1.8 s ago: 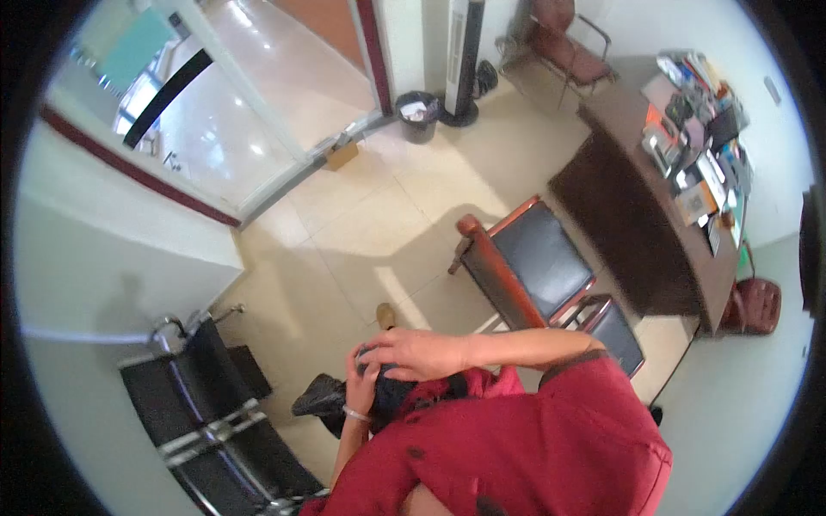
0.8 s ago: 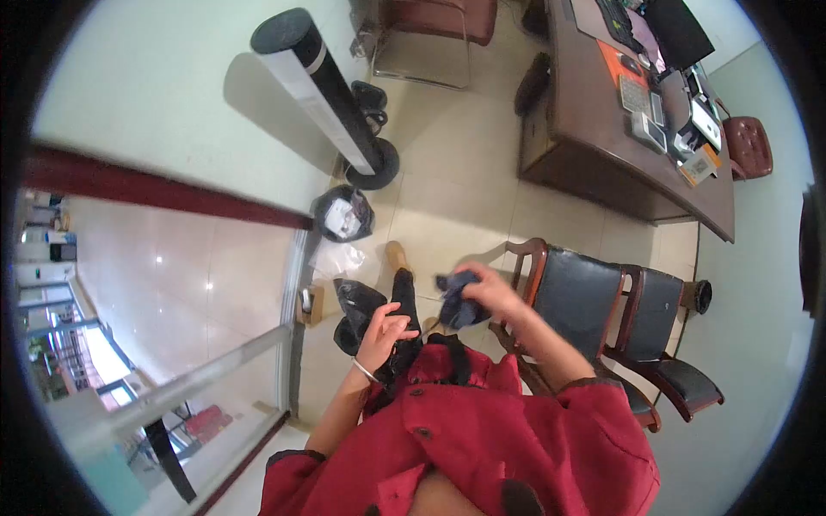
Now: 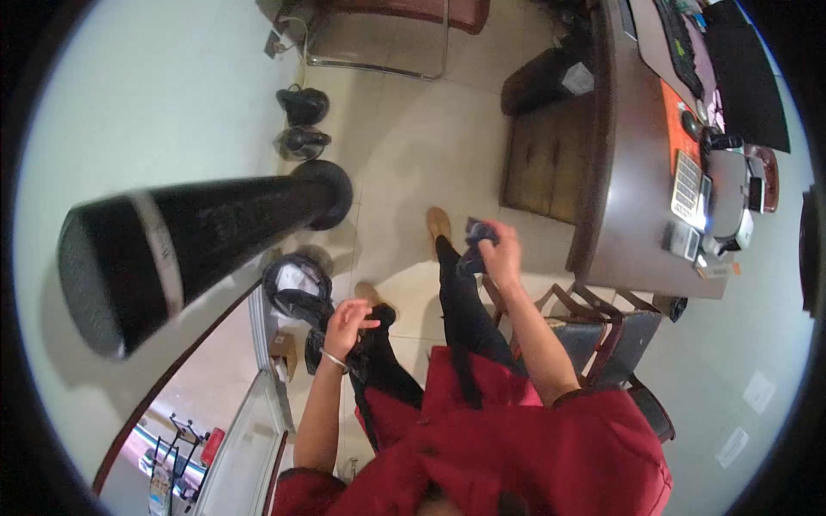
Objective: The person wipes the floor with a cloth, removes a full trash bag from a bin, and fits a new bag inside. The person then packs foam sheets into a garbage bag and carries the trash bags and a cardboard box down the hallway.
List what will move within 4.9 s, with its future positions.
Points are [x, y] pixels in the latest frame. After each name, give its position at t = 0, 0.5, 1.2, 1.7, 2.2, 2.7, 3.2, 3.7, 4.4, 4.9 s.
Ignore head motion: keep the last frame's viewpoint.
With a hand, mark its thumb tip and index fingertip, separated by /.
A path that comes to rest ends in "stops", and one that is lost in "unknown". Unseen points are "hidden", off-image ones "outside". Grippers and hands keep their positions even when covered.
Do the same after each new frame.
dark blue cloth: [478, 245] [488, 169] [493, 121] [418, 167] [495, 118] [394, 112] [382, 125] [382, 125] [382, 125] [374, 111]
empty black trash bag: [314, 322] [348, 228] [362, 189] [364, 176] [343, 195] [333, 206] [329, 240] [308, 357] [331, 303] [337, 303]
black bin with yellow rim: [297, 284] [297, 284] [297, 284] [297, 284] [297, 284] [297, 284] [297, 284] [297, 284] [291, 287] [293, 306]
black trash bag filled with paper: [296, 283] [296, 283] [296, 283] [296, 283] [296, 283] [296, 283] [296, 283] [296, 283] [290, 288] [287, 309]
left hand: [359, 309]/[364, 303] [390, 242]/[390, 239] [374, 201]/[374, 196] [381, 200]/[381, 192] [365, 213]/[362, 204] [361, 226]/[358, 218] [359, 263]/[355, 253] [286, 388]/[290, 390] [297, 313]/[302, 311] [315, 344]/[310, 342]
right hand: [486, 241]/[488, 222] [500, 173]/[506, 161] [499, 129]/[495, 117] [430, 169]/[427, 163] [488, 117]/[493, 109] [393, 120]/[388, 111] [365, 159]/[363, 159] [332, 221]/[331, 220] [365, 189]/[356, 189] [373, 120]/[369, 109]

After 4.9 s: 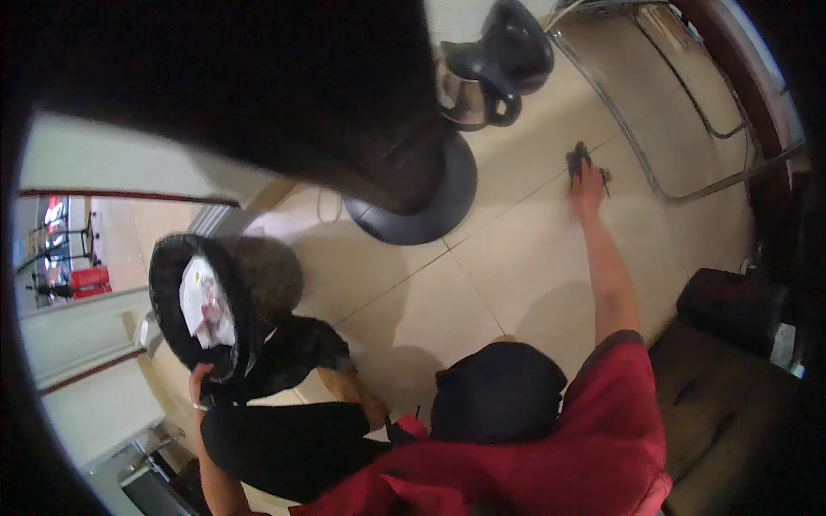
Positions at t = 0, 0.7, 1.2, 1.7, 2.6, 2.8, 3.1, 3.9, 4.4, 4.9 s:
dark blue cloth: [585, 168] [499, 146] [420, 245] [452, 185] [308, 190] [294, 199] [298, 209] [388, 265] [316, 257] [236, 276]
empty black trash bag: [297, 355] [300, 376] [297, 365] [288, 342] [264, 323] [263, 322] [266, 335] [288, 292] [218, 341] [253, 373]
black bin with yellow rim: [226, 303] [240, 308] [233, 306] [205, 301] [197, 310] [198, 310] [201, 303] [289, 175] [298, 180] [298, 180]
black trash bag filled with paper: [206, 306] [218, 308] [213, 308] [195, 306] [186, 312] [188, 311] [192, 302] [266, 188] stops
left hand: [214, 375]/[210, 366] [213, 387]/[212, 379] [229, 390]/[212, 372] [214, 369]/[219, 368] [213, 363]/[216, 361] [215, 364]/[217, 365] [213, 353]/[217, 349] [262, 240]/[260, 236] [217, 354]/[215, 344] [250, 359]/[240, 347]
right hand: [574, 175]/[582, 158] [494, 171]/[486, 151] [417, 253]/[418, 239] [435, 202]/[434, 186] [298, 179]/[293, 167] [292, 213]/[277, 211] [303, 218]/[287, 214] [376, 281]/[368, 257] [322, 281]/[311, 259] [250, 296]/[233, 280]

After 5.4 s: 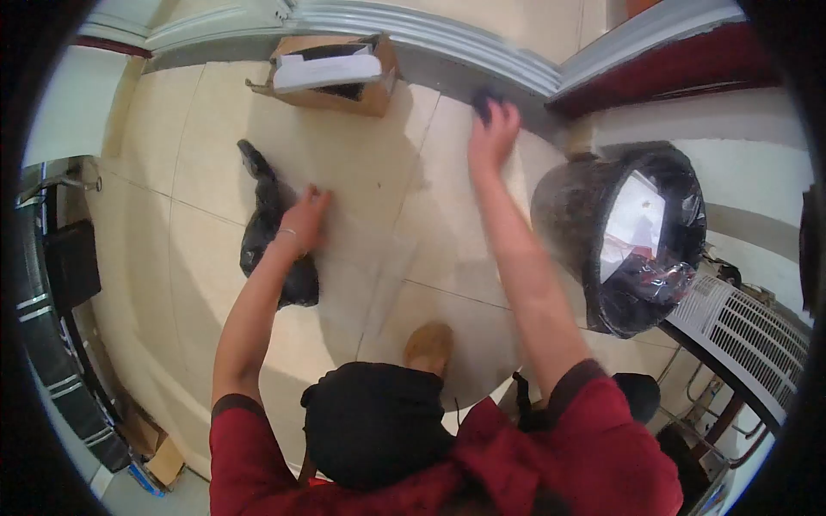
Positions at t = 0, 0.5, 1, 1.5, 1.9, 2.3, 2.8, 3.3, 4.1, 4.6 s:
dark blue cloth: [488, 107] [371, 215] [492, 239] [493, 240] [493, 238] [492, 243] [490, 240] [494, 251] [486, 246] [488, 247]
empty black trash bag: [271, 239] [266, 264] [297, 265] [341, 196] [332, 187] [326, 192] [312, 176] [491, 262] [270, 214] [236, 221]
small open cardboard box: [329, 75] [329, 75] [329, 75] [329, 75] [329, 75] [329, 75] [329, 75] [329, 75] [339, 85] [245, 95]
clear plastic sheet: [355, 271] [318, 321] [294, 295] stops
left hand: [319, 230]/[326, 198] [293, 261]/[306, 243] [355, 215]/[353, 205] [391, 123]/[383, 123] [388, 127]/[381, 125] [385, 130]/[379, 129] [380, 133]/[378, 130] [571, 266]/[571, 257] [286, 109]/[282, 95] [220, 131]/[209, 129]
right hand: [479, 117]/[490, 103] [394, 226]/[378, 224] [497, 262]/[494, 242] [496, 264]/[493, 243] [497, 265]/[493, 243] [498, 267]/[495, 245] [495, 266]/[492, 245] stops

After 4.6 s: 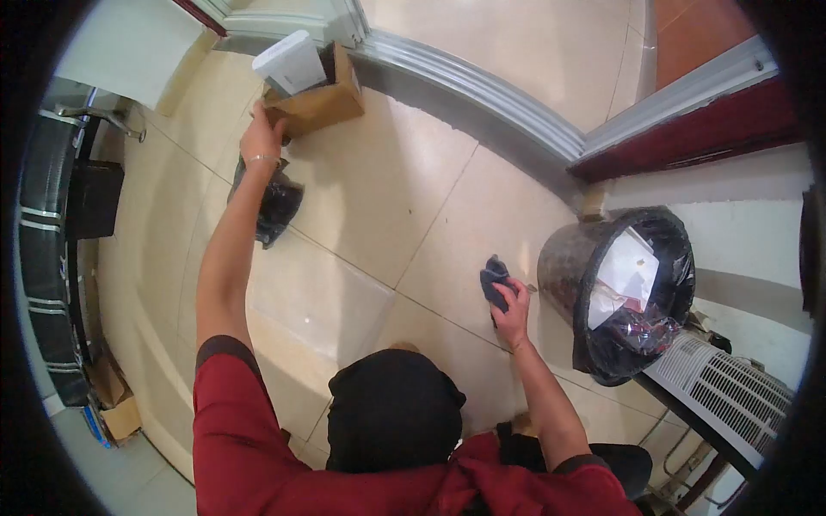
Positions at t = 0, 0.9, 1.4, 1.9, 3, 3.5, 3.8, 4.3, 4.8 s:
dark blue cloth: [497, 284] [497, 281] [495, 287] [611, 415] [646, 406] [643, 407] [678, 420] hidden hidden
empty black trash bag: [271, 204] [323, 174] [519, 244] [510, 300] [536, 338] [527, 316] [542, 385] [641, 385] [273, 146]
black trash bag filled with paper: [632, 294] [632, 294] [632, 294] [632, 294] [623, 331] [624, 326] [643, 353] [745, 395] [665, 134]
left hand: [279, 118]/[269, 113] [398, 168]/[395, 170] [606, 270]/[604, 261] [620, 236]/[604, 218] [635, 269]/[625, 260] [633, 306]/[623, 282] [653, 303]/[650, 280] [788, 226]/[791, 204] unknown
right hand: [496, 305]/[497, 285] [497, 307]/[498, 286] [497, 308]/[499, 290] [614, 390]/[598, 385] [651, 376]/[644, 379] [647, 371]/[643, 378] [685, 381]/[683, 387] unknown

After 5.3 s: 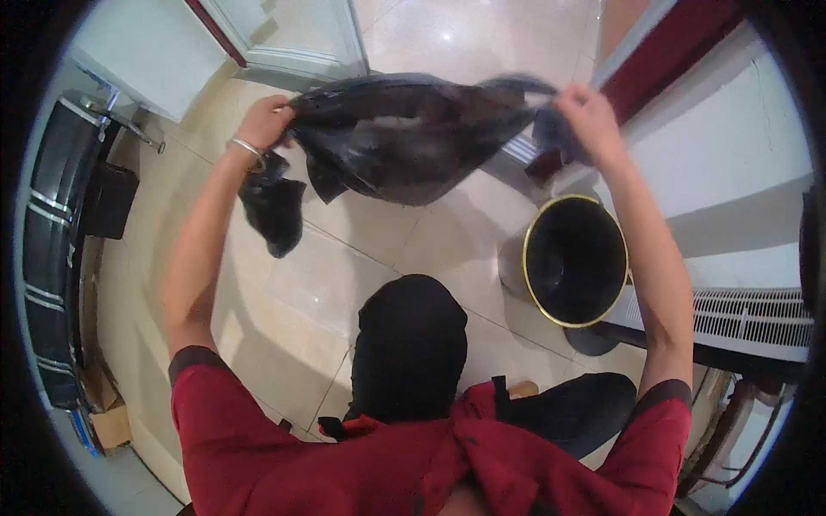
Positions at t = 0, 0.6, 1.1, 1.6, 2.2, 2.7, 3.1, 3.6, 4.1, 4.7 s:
dark blue cloth: [558, 134] [495, 175] [548, 161] [498, 138] [631, 342] [564, 330] stops
empty black trash bag: [274, 206] [340, 238] [345, 235] [307, 244] [307, 229] [308, 248] [319, 254] [365, 310] [339, 294] [329, 247]
black trash bag filled with paper: [410, 139] [418, 198] [419, 156] [371, 153] [381, 163] [368, 168] [374, 180] [407, 227] [422, 211] [444, 145]
left hand: [294, 112]/[295, 118] [362, 169]/[364, 151] [343, 124]/[339, 120] [270, 155]/[269, 159] [296, 138]/[291, 143] [291, 139]/[284, 140] [292, 157]/[292, 145] [374, 264]/[390, 257] [353, 263]/[359, 245] [323, 136]/[321, 144]
right hand: [556, 102]/[563, 107] [472, 150]/[475, 151] [537, 129]/[531, 124] [487, 105]/[487, 97] [639, 330]/[637, 331] [566, 330]/[574, 311] [642, 301]/[643, 290] [413, 123]/[437, 109] [439, 133]/[444, 141] [569, 114]/[566, 120]

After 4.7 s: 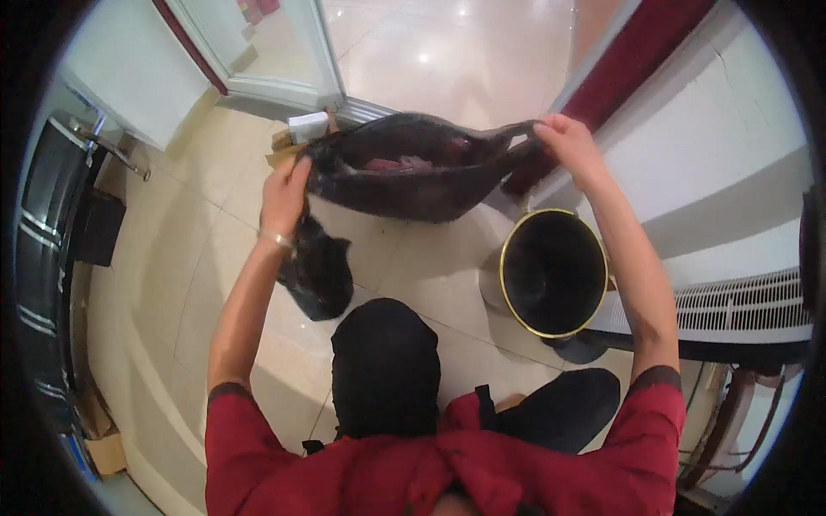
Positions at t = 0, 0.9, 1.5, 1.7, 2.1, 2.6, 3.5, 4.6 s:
empty black trash bag: [316, 268] [451, 199] [574, 270] [584, 270] [618, 241] [635, 253] [609, 323] [550, 279]
black trash bag filled with paper: [413, 168] [556, 162] stops
left hand: [307, 163]/[305, 171] [495, 109]/[491, 110] [571, 189]/[561, 194] [587, 226]/[579, 225] [605, 195]/[588, 200] [654, 255]/[650, 228] [610, 271]/[622, 229] [509, 273]/[513, 265]
right hand: [537, 127]/[534, 133] [597, 193]/[607, 186] [621, 228]/[614, 214] [640, 222]/[630, 214] [679, 217]/[673, 204] [672, 216]/[659, 235] [650, 251]/[644, 263] [600, 261]/[600, 243]

